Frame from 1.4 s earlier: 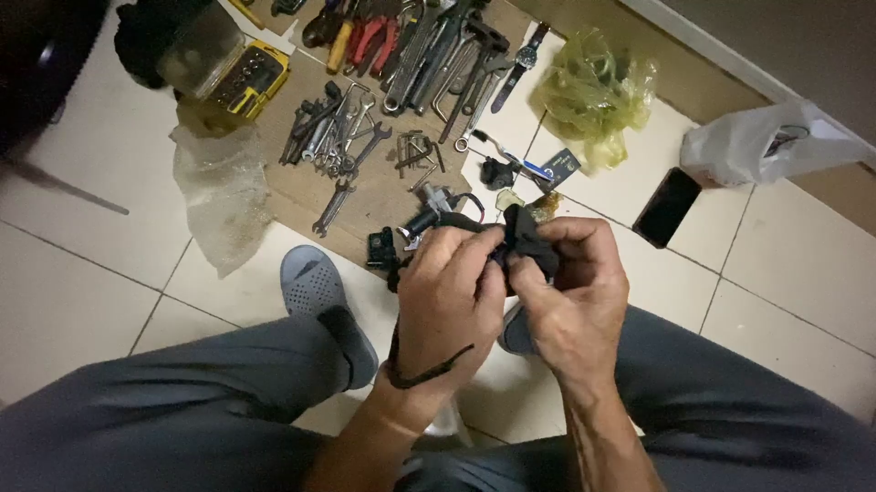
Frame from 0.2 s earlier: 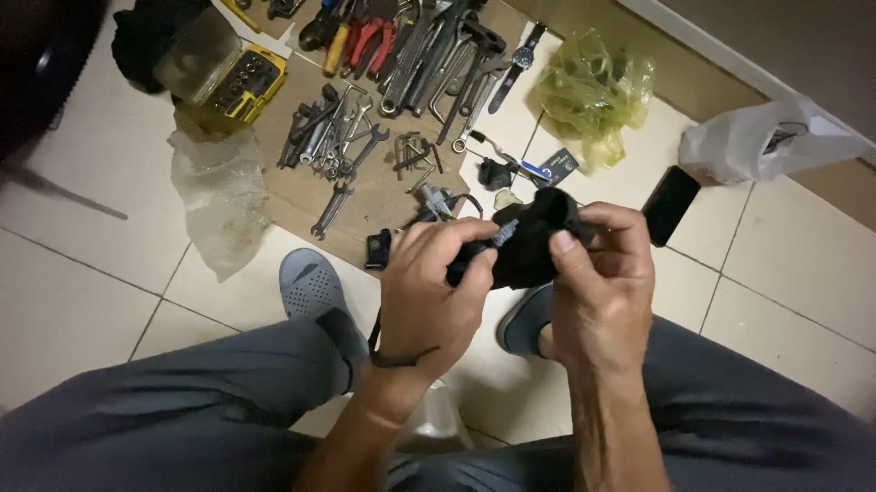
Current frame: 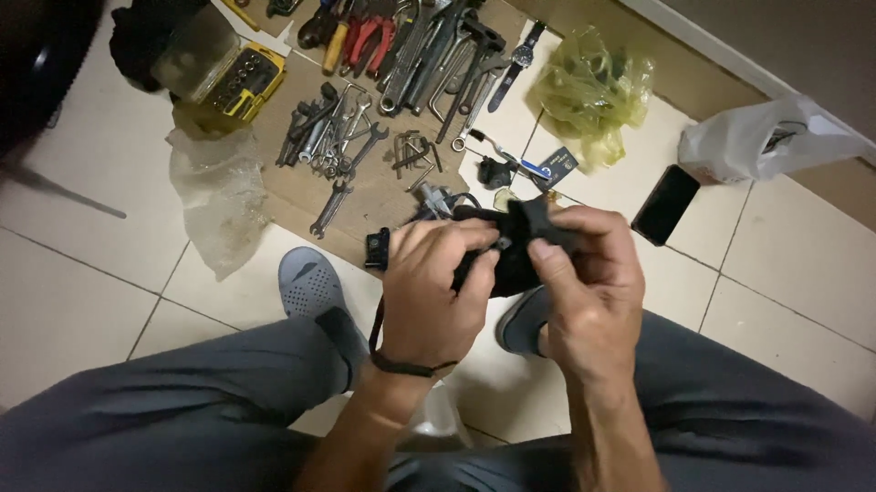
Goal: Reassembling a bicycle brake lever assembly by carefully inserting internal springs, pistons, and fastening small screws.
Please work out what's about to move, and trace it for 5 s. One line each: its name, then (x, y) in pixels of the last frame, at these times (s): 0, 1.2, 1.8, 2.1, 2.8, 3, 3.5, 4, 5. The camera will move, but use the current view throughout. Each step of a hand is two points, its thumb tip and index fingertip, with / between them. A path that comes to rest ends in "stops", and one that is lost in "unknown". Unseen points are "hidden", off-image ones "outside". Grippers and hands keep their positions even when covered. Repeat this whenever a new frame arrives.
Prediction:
black cloth rag: (527, 249) (533, 268) (523, 273) (530, 274) (534, 287) (537, 271) (527, 265) (526, 276) (466, 299)
small black switch with cable: (498, 243) (508, 240) (499, 250) (512, 245) (520, 248) (515, 249) (503, 241) (499, 246) (483, 261)
left hand: (494, 246)/(499, 232) (494, 255)/(495, 217) (493, 251)/(509, 227) (494, 254)/(507, 226) (505, 261)/(516, 232) (502, 256)/(506, 230) (497, 258)/(491, 204) (487, 258)/(491, 213) (452, 266)/(459, 258)
right hand: (545, 242)/(562, 218) (557, 227)/(561, 206) (527, 246)/(528, 225) (552, 236)/(553, 217) (533, 249)/(538, 238) (533, 252)/(535, 239) (513, 251)/(525, 238) (544, 247)/(557, 233) (490, 266)/(487, 247)

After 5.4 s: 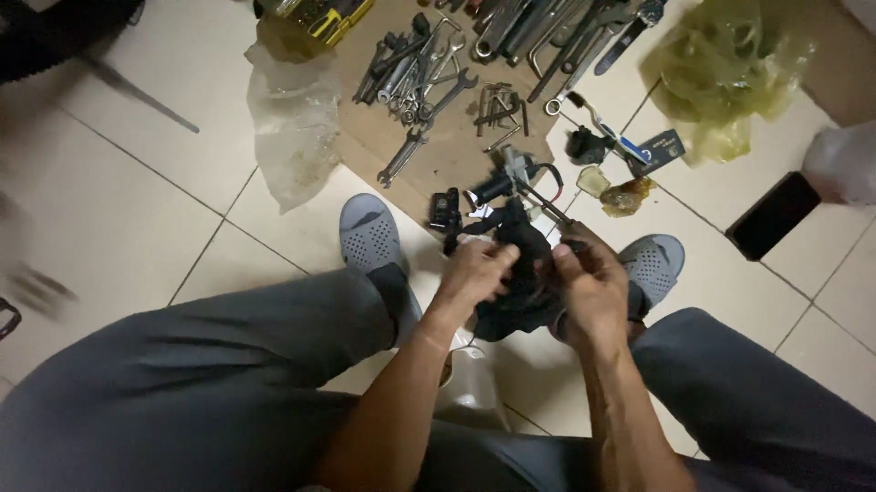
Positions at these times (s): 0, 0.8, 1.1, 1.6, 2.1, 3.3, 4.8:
small black switch with cable: (564, 251) (545, 260) (552, 244) (604, 239) (637, 260) (640, 247) (681, 241)
black brake master cylinder housing: (445, 209) (448, 204) (442, 192) (544, 212) (566, 212) (564, 221) (610, 226)
left hand: (518, 247)/(510, 258) (467, 215)/(431, 191) (445, 194)/(440, 192) (512, 194)/(544, 204) (522, 194)/(567, 196) (529, 172)/(544, 191) (545, 199)/(592, 176)
right hand: (557, 244)/(558, 238) (546, 260)/(538, 249) (543, 243)/(533, 229) (628, 239)/(626, 212) (633, 277)/(657, 232) (631, 268)/(650, 222) (677, 257)/(695, 218)

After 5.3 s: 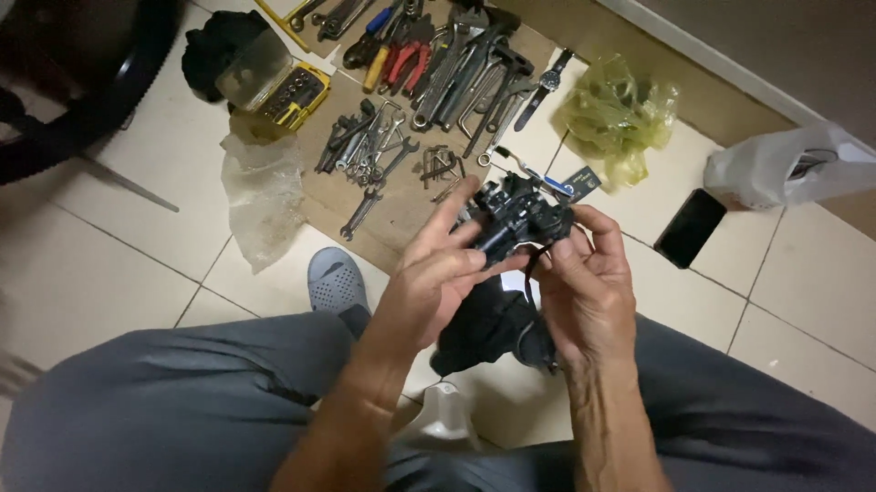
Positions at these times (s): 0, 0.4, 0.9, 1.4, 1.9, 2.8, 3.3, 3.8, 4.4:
black cloth rag: (487, 328) (487, 328) (487, 328) (487, 328) (472, 324) (472, 231) (481, 225) (501, 249) (496, 256)
small black switch with cable: (554, 224) (544, 230) (504, 264) hidden hidden hidden (392, 282) stops
black brake master cylinder housing: (509, 219) (503, 229) (478, 223) (448, 218) (445, 221) (451, 221) (456, 224) (463, 224) (468, 226)
left hand: (481, 249)/(483, 175) (496, 248)/(490, 186) (477, 244)/(459, 188) (452, 225)/(427, 192) (450, 228)/(429, 194) (454, 226)/(440, 189) (462, 228)/(448, 193) (456, 230)/(445, 194) (472, 245)/(459, 200)
right hand: (556, 245)/(572, 213) (545, 247)/(561, 213) (503, 254)/(523, 239) (460, 277)/(455, 267) (474, 284)/(492, 275) (473, 227)/(480, 206) (474, 236)/(465, 219) (548, 222)/(524, 203) (495, 249)/(515, 210)

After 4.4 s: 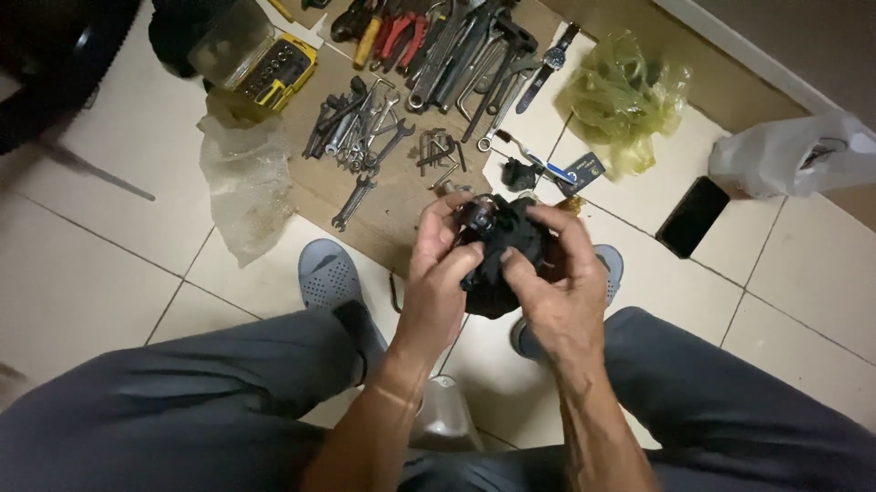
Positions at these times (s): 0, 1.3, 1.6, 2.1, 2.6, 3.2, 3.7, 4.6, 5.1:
black cloth rag: (509, 262) (541, 250) (527, 252) (561, 254) (543, 264) (555, 266) (520, 285) (507, 308) (507, 308)
small black switch with cable: (394, 292) (394, 292) (394, 292) (394, 292) (394, 292) (394, 292) (394, 292) (425, 245) (419, 194)
black brake master cylinder housing: (479, 230) (492, 234) (488, 234) (490, 232) (495, 234) (499, 236) (400, 213) (368, 235) (392, 211)
left hand: (484, 251)/(469, 201) (496, 252)/(482, 195) (499, 253)/(483, 196) (476, 241)/(466, 192) (491, 252)/(470, 197) (495, 252)/(474, 201) (386, 215)/(390, 207) (363, 224)/(355, 221) (392, 202)/(372, 192)
right hand: (507, 254)/(530, 211) (553, 244)/(565, 218) (544, 239)/(553, 217) (591, 236)/(602, 221) (555, 239)/(561, 220) (562, 240)/(571, 225) (566, 261)/(581, 248) (437, 273)/(437, 271) (457, 240)/(459, 234)

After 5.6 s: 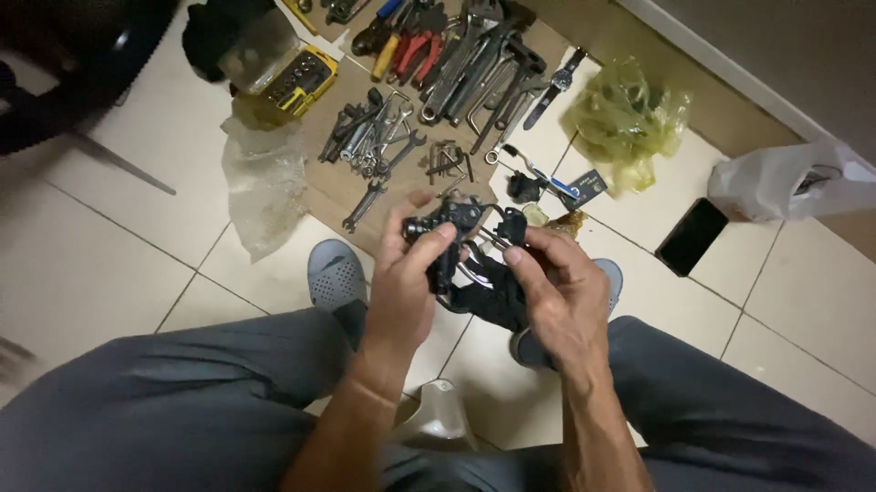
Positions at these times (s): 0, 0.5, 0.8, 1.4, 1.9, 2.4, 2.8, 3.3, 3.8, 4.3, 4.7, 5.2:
small black switch with cable: (512, 227) (567, 313) (611, 337) (640, 280) (647, 255) (648, 252) (661, 258) (660, 267) (647, 264) (670, 269) (611, 268) (604, 273)
black brake master cylinder housing: (445, 235) (470, 240) (482, 248) (496, 242) (499, 243) (499, 245) (497, 247) (492, 253) (497, 260) (509, 271) (517, 277) (521, 280)
left hand: (454, 229)/(429, 201) (496, 254)/(458, 200) (522, 270)/(475, 209) (522, 256)/(483, 209) (531, 264)/(495, 218) (536, 267)/(499, 227) (538, 260)/(496, 225) (525, 260)/(479, 233) (530, 268)/(479, 229) (550, 282)/(501, 231) (561, 289)/(518, 235) (562, 293)/(534, 237)
right hand: (507, 251)/(512, 232) (514, 269)/(535, 247) (521, 268)/(542, 248) (535, 262)/(559, 229) (538, 258)/(554, 226) (544, 264)/(555, 234) (545, 268)/(560, 235) (539, 269)/(550, 247) (547, 264)/(543, 245) (561, 272)/(564, 248) (574, 276)/(578, 256) (575, 281)/(571, 268)

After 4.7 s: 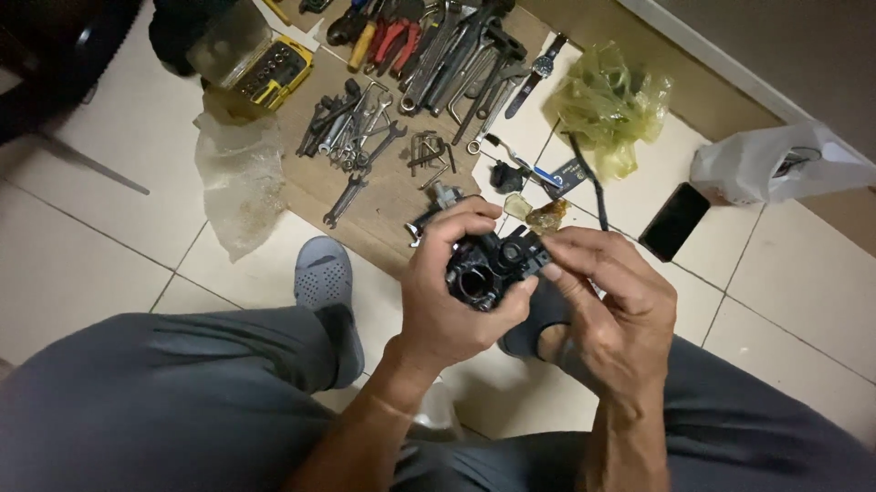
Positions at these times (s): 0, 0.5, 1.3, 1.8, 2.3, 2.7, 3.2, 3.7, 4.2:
small black switch with cable: (534, 257) (537, 262) (525, 255) (522, 254) (517, 249) (516, 260) (513, 262) (511, 262) (519, 250)
black brake master cylinder housing: (486, 268) (491, 270) (486, 251) (485, 250) (484, 243) (477, 242) (476, 244) (474, 242) (472, 228)
left hand: (532, 278)/(486, 224) (532, 283)/(501, 226) (526, 278)/(474, 207) (526, 274)/(478, 212) (515, 266)/(471, 213) (505, 271)/(473, 217) (505, 273)/(473, 221) (501, 277)/(475, 211) (509, 259)/(506, 253)
right hand: (546, 265)/(550, 244) (546, 270)/(542, 257) (544, 259)/(545, 244) (533, 255)/(536, 240) (529, 251)/(530, 239) (525, 260)/(521, 252) (524, 262)/(520, 254) (520, 270)/(517, 252) (523, 261)/(532, 238)

